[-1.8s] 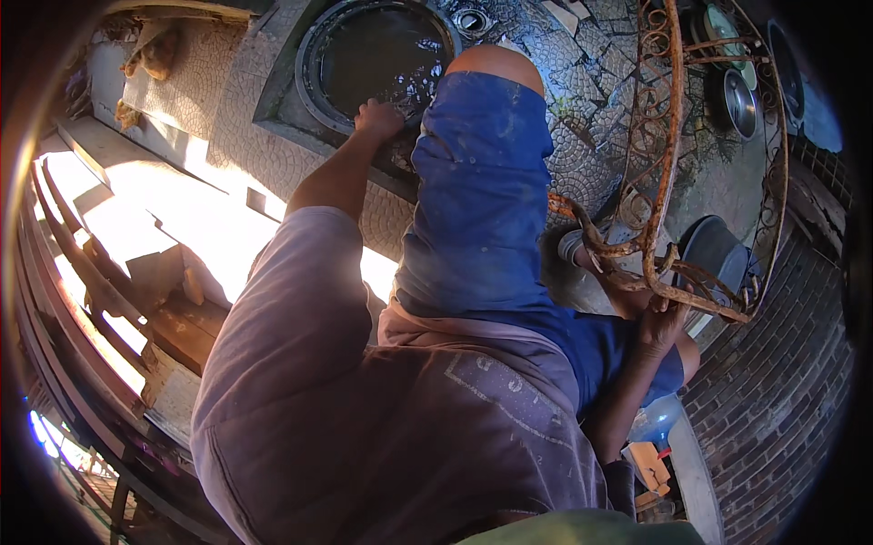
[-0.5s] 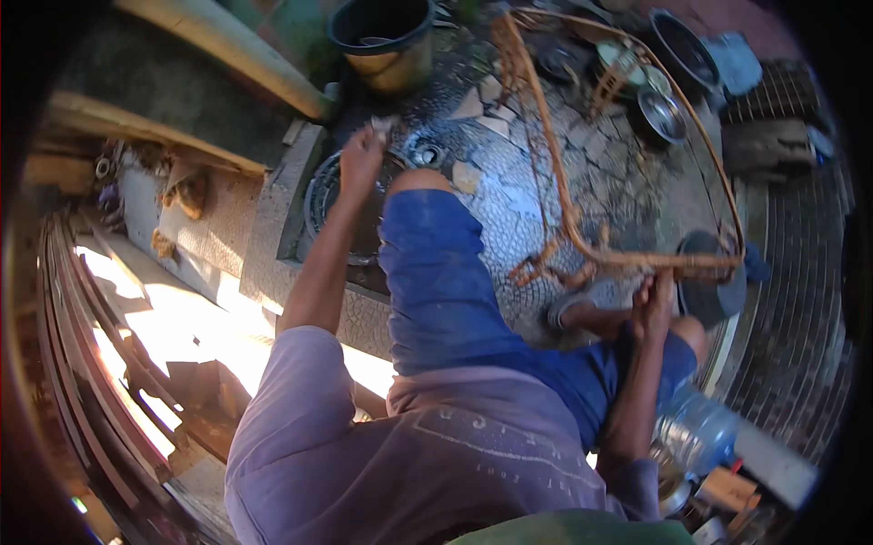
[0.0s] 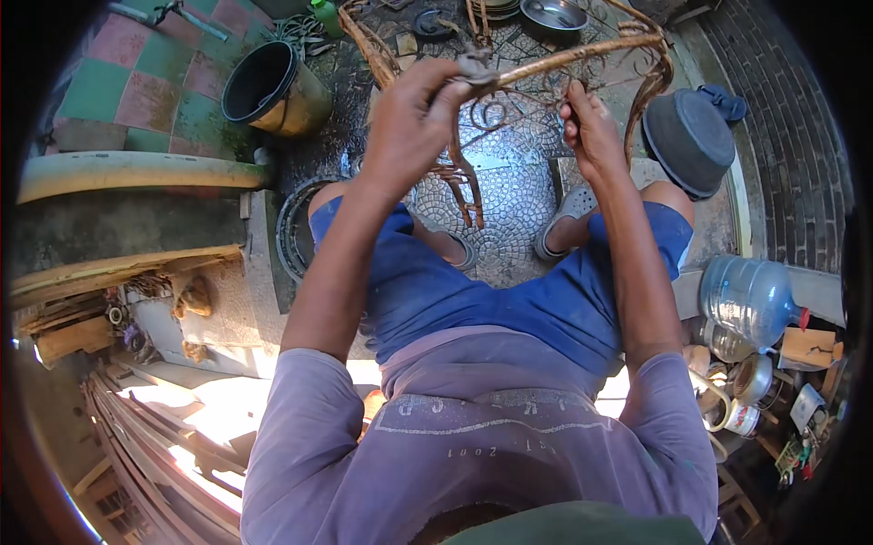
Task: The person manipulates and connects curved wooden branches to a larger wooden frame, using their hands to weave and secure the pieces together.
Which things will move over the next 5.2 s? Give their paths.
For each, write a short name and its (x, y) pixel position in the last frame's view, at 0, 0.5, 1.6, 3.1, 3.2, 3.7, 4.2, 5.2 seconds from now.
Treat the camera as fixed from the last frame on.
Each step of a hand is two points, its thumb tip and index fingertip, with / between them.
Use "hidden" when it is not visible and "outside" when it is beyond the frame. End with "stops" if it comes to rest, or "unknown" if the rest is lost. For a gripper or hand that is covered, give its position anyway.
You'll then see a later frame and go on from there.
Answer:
rusty ornate metal rack frame: (498, 82) (512, 75) (513, 40) (518, 42) (517, 42) (509, 37) (502, 36) (497, 33)
small brown-gray rag: (473, 71) (496, 63) (602, 19) (601, 22) (614, 30) (584, 47) (600, 63) (542, 28)
left hand: (460, 87)/(461, 70) (470, 89)/(501, 66) (480, 65)/(480, 14) (473, 59)/(481, 23) (476, 60)/(484, 25) (466, 48)/(471, 12) (462, 46)/(471, 10) (465, 36)/(471, 2)
right hand: (573, 84)/(569, 100) (570, 74)/(564, 85) (606, 30)/(608, 15) (607, 37)/(612, 31) (619, 34)/(623, 28) (586, 55)/(594, 52) (611, 48)/(619, 40) (537, 44)/(544, 32)

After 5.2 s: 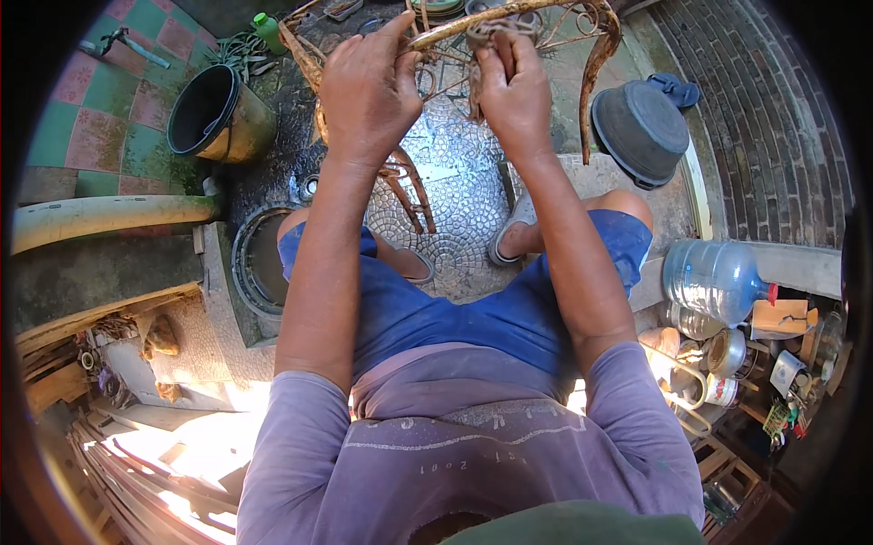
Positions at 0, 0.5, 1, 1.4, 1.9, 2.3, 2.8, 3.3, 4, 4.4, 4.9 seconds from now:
rusty ornate metal rack frame: (443, 48) (449, 45) (449, 19) (432, 24) (405, 37) (390, 35) (403, 19) (393, 21) (434, 3) (420, 1) outside
small brown-gray rag: (491, 38) (491, 58) (611, 72) (584, 66) (589, 144) (583, 136) (580, 112) (584, 127) (572, 67) (446, 23) (406, 6)
left hand: (409, 54)/(415, 17) (402, 56)/(408, 14) (374, 22)/outside (368, 18)/outside (359, 3)/outside outside (344, 1)/outside outside outside outside outside
right hand: (486, 56)/(493, 42) (491, 71)/(498, 53) (617, 61)/(625, 59) (577, 68)/(589, 67) (589, 140)/(594, 132) (580, 128)/(584, 121) (579, 103)/(581, 97) (584, 120)/(588, 120) (572, 65)/(569, 66) (451, 36)/(450, 14) (422, 2)/outside

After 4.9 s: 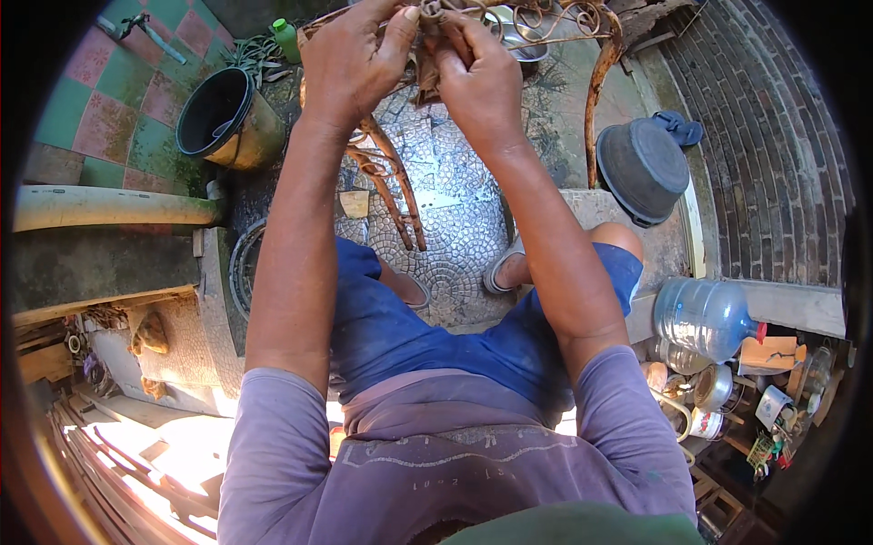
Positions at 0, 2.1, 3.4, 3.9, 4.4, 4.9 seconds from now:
rusty ornate metal rack frame: (457, 34) (455, 74) (405, 44) (386, 73) (379, 87) (381, 93)
small brown-gray rag: (431, 41) hidden (360, 13) (349, 20) (350, 18) (354, 24)
left hand: (419, 8)/outside outside outside outside outside outside
right hand: (447, 38)/(445, 7) (635, 144)/(621, 150) (582, 133)/(598, 138) (578, 127)/(592, 129) stops

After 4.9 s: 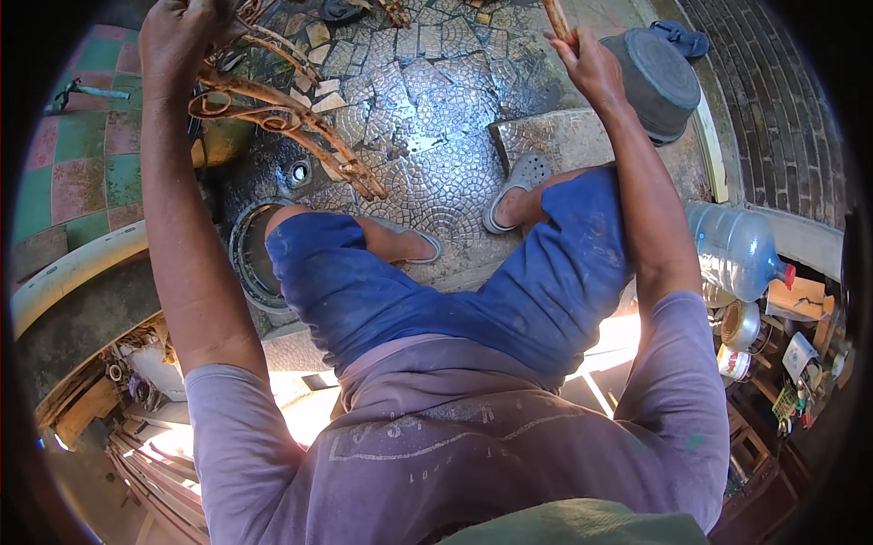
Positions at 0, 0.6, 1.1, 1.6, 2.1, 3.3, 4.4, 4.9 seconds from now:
rusty ornate metal rack frame: (293, 68) (289, 73) (289, 77) (288, 69) (295, 44) (303, 36) stops
small brown-gray rag: (225, 20) (224, 26) (221, 31) (220, 23) outside outside outside outside
right hand: (551, 41)/(572, 41) (561, 58)/(581, 59) (561, 56)/(577, 55) (564, 62)/(584, 62) (567, 62)/(585, 63) (551, 39)/(568, 45) (562, 59)/(579, 64) (563, 72)/(583, 71)

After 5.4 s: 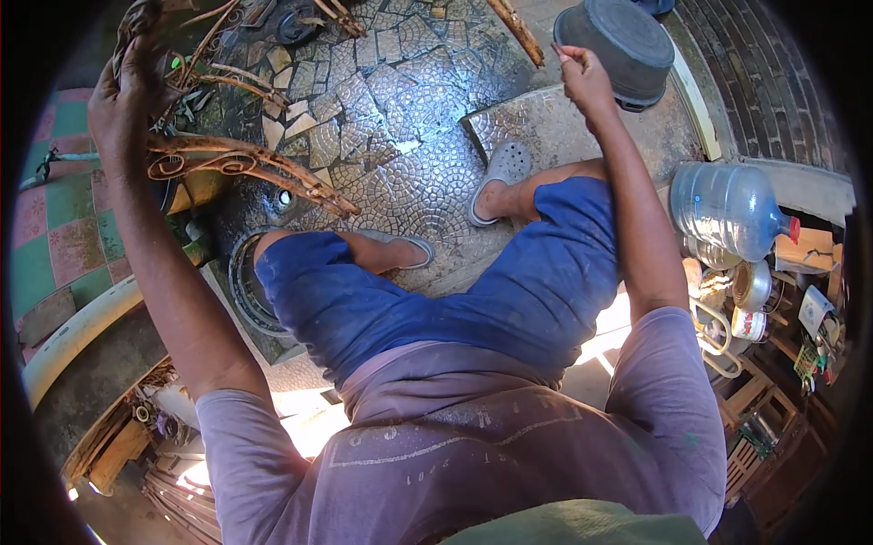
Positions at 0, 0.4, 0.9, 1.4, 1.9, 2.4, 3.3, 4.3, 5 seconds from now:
rusty ornate metal rack frame: (239, 82) (245, 79) (247, 82) (243, 87) (240, 86) (246, 80) (246, 89) (276, 21) (268, 24)
small brown-gray rag: (139, 30) (149, 34) (151, 34) (150, 44) (141, 43) (149, 35) (150, 40) (164, 36) (168, 36)
left hand: (136, 47)/(139, 42) (142, 55)/(144, 48) (147, 49)/(146, 47) (149, 49)/(145, 48) (137, 58)/(140, 49) (144, 58)/(143, 53) (149, 49)/(149, 45) (159, 53)/(155, 55) (164, 53)/(163, 61)
right hand: (560, 55)/(559, 53) (533, 48)/(534, 47) (537, 50)/(539, 50) (533, 49)/(536, 52) (550, 39)/(542, 40) (536, 43)/(534, 38) (535, 49)/(535, 46) (536, 37)/(530, 32) outside

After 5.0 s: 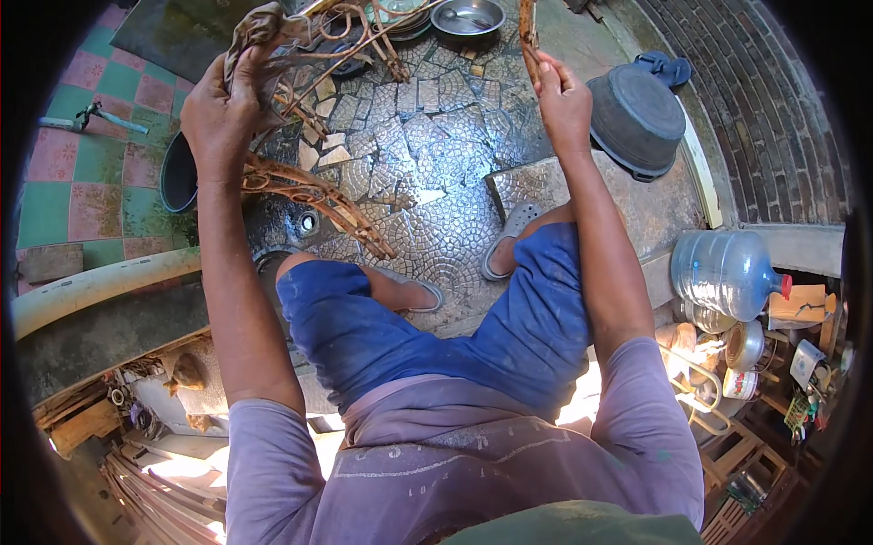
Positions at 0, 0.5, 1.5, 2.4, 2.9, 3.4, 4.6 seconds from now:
rusty ornate metal rack frame: (348, 54) (349, 58) (317, 120) (324, 179) (321, 136) (327, 133) (371, 59)
small brown-gray rag: (259, 34) (261, 34) hidden hidden (548, 98) (549, 115) (532, 63)
left hand: (255, 49)/(246, 56) (262, 48)/(252, 47) (268, 30)/(271, 34) (252, 42)/(279, 35) (251, 22)/(262, 36) (257, 30)/(259, 32) (291, 69)/(288, 63)
right hand: (543, 65)/(538, 57) (537, 49)/(530, 35) (496, 19)/(487, 1) (319, 46)/(320, 30) (559, 91)/(571, 86) (558, 125)/(567, 116) (543, 69)/(559, 67)

